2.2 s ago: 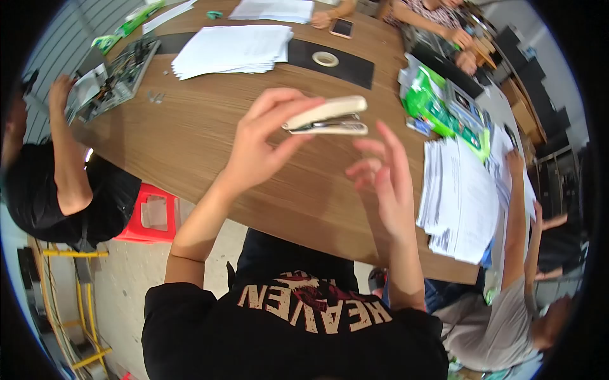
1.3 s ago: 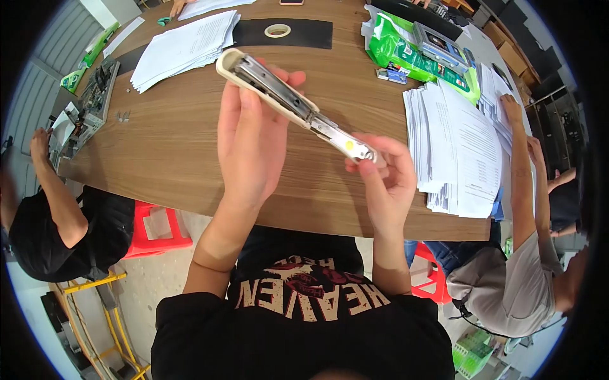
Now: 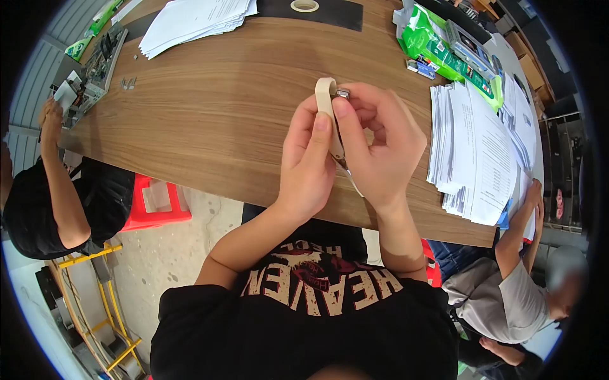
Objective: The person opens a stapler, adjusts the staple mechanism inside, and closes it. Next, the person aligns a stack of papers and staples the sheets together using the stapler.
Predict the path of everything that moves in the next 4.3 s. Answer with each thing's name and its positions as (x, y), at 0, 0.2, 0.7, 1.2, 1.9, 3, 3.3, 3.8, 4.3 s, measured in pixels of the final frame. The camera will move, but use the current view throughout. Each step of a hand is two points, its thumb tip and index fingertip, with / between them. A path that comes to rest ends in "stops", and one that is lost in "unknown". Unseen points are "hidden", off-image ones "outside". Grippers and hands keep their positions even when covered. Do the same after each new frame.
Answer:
cream stapler: (336, 131) (333, 120) (321, 154) (271, 149) (277, 149) (278, 150) (278, 151) (281, 155) (289, 143)
left hand: (318, 113)/(332, 88) (314, 111)/(326, 89) (267, 122)/(299, 116) (168, 143)/(224, 106) (182, 130)/(236, 102) (202, 118)/(250, 105) (200, 119)/(250, 107) (206, 121)/(257, 106) (211, 122)/(253, 107)
right hand: (336, 103)/(344, 92) (343, 102)/(350, 88) (351, 142)/(358, 131) (328, 193)/(355, 174) (325, 194)/(331, 180) (324, 191)/(329, 179) (326, 190)/(327, 178) (323, 198)/(324, 179) (329, 193)/(358, 150)

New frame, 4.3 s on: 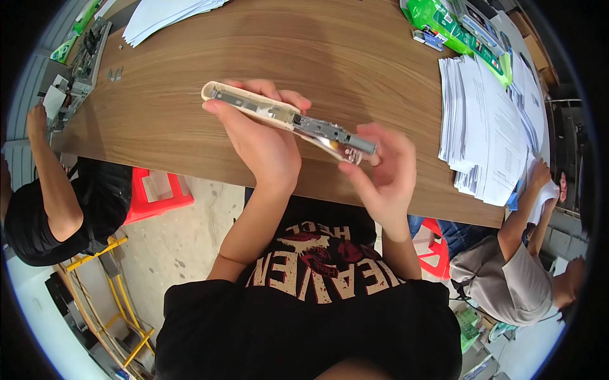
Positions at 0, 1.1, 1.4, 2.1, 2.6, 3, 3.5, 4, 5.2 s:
cream stapler: (289, 120) (349, 146) (384, 158) (359, 122) stops
left hand: (197, 104)/(246, 82) (375, 178)/(363, 110) (404, 199)/(423, 142) (392, 126)/(415, 91) (519, 149)/(524, 146) (504, 140)/(513, 135) (515, 177)/(520, 177) (489, 152)/(495, 155) (392, 113)/(401, 116)
right hand: (337, 174)/(370, 126) (389, 181)/(397, 100) (397, 196)/(421, 143) (512, 227)/(514, 223) (522, 167)/(524, 165) (528, 173)/(530, 168) (502, 227)/(507, 224) (503, 222)/(509, 220) (495, 196)/(497, 185)

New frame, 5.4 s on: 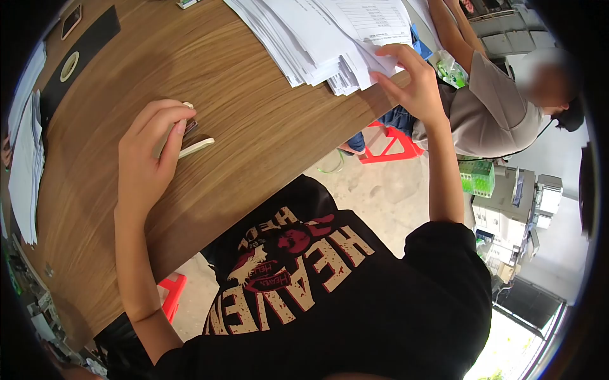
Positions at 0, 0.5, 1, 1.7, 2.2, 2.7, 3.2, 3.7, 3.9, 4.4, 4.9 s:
set of printed white sheets: (362, 21) (363, 17) (357, 8) outside (73, 52) (68, 67) (74, 62) (90, 51) (53, 80) (120, 166) (138, 172)
left hand: (178, 122)/(188, 113) (181, 122)/(190, 115) (354, 23)/outside unknown
right hand: (381, 71)/(380, 54) (393, 58)/(387, 48) (394, 53)/(401, 36) outside (76, 33)/(83, 12) (62, 57)/(68, 38) (71, 57)/(79, 36) (80, 64)/(87, 42) (93, 31)/(116, 10) (147, 148)/(133, 129) (215, 178)/(196, 161)

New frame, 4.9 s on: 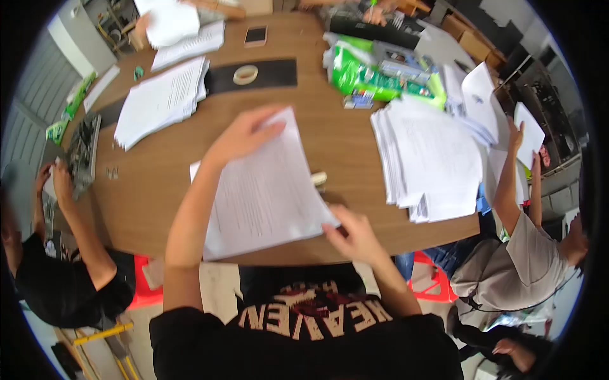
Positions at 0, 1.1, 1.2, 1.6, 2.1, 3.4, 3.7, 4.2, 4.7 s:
set of printed white sheets: (262, 190) (259, 206) (260, 203) (258, 205) (257, 204) (261, 220) (265, 220) (273, 220) (271, 221)
left hand: (281, 129)/(285, 114) (281, 149)/(280, 145) (281, 147)/(280, 145) (284, 146)/(283, 142) (283, 148)/(282, 146) (299, 167)/(295, 166) (300, 167)/(295, 166) (302, 167)/(301, 164) (303, 167)/(300, 164)
right hand: (325, 226)/(322, 211) (297, 179)/(303, 137) (298, 177)/(304, 136) (293, 155)/(293, 123) (303, 159)/(313, 117) (313, 180)/(314, 155) (318, 182)/(339, 143) (310, 189)/(329, 146) (316, 180)/(319, 151)

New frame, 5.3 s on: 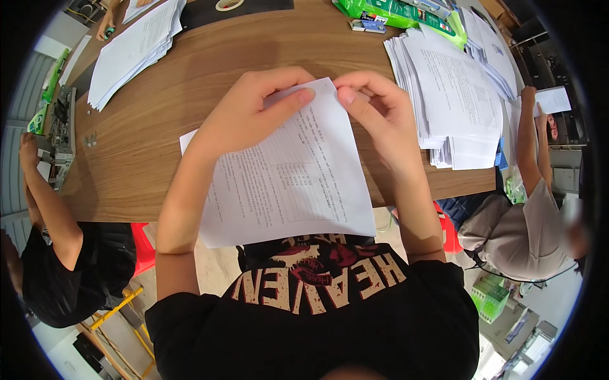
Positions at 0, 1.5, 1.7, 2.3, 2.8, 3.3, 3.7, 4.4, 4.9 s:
set of printed white sheets: (284, 169) (281, 163) (282, 163) (280, 165) (277, 167) (273, 169) (269, 171) (240, 149) (218, 66)
left hand: (310, 94)/(315, 95) (312, 101)/(316, 81) (313, 102)/(316, 85) (303, 86)/(310, 85) (303, 86)/(310, 87) (302, 86)/(309, 88) (305, 89)/(310, 87) (280, 74)/(277, 48) (131, 124)/(139, 76)
right hand: (338, 92)/(331, 87) (330, 103)/(339, 70) (330, 102)/(340, 71) (329, 100)/(333, 77) (330, 98)/(329, 83) (328, 97)/(327, 82) (329, 92)/(329, 81) (308, 109)/(305, 97) (336, 11)/(333, 6)

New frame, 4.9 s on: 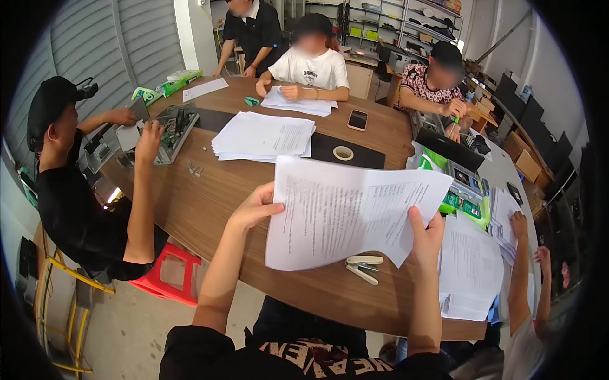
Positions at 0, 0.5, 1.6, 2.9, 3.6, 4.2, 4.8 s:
cream stapler: (363, 267) (363, 267) (363, 267) hidden (367, 268) (405, 256) (426, 254)
set of printed white sheets: (347, 211) (365, 185) (371, 192) (346, 254) (334, 253) (339, 260) (340, 260)
left hand: (281, 204)/(292, 178) (318, 187)/(319, 180) (317, 205)/(318, 198) (376, 218)/(386, 207) (343, 212)/(345, 209) (370, 233)/(373, 231) (370, 233)/(374, 230)
right hand: (410, 208)/(410, 203) (417, 210)/(420, 208) (402, 229)/(400, 226) (378, 282)/(378, 276) (368, 283)/(376, 252) (405, 266)/(407, 247) (440, 251)/(425, 235)

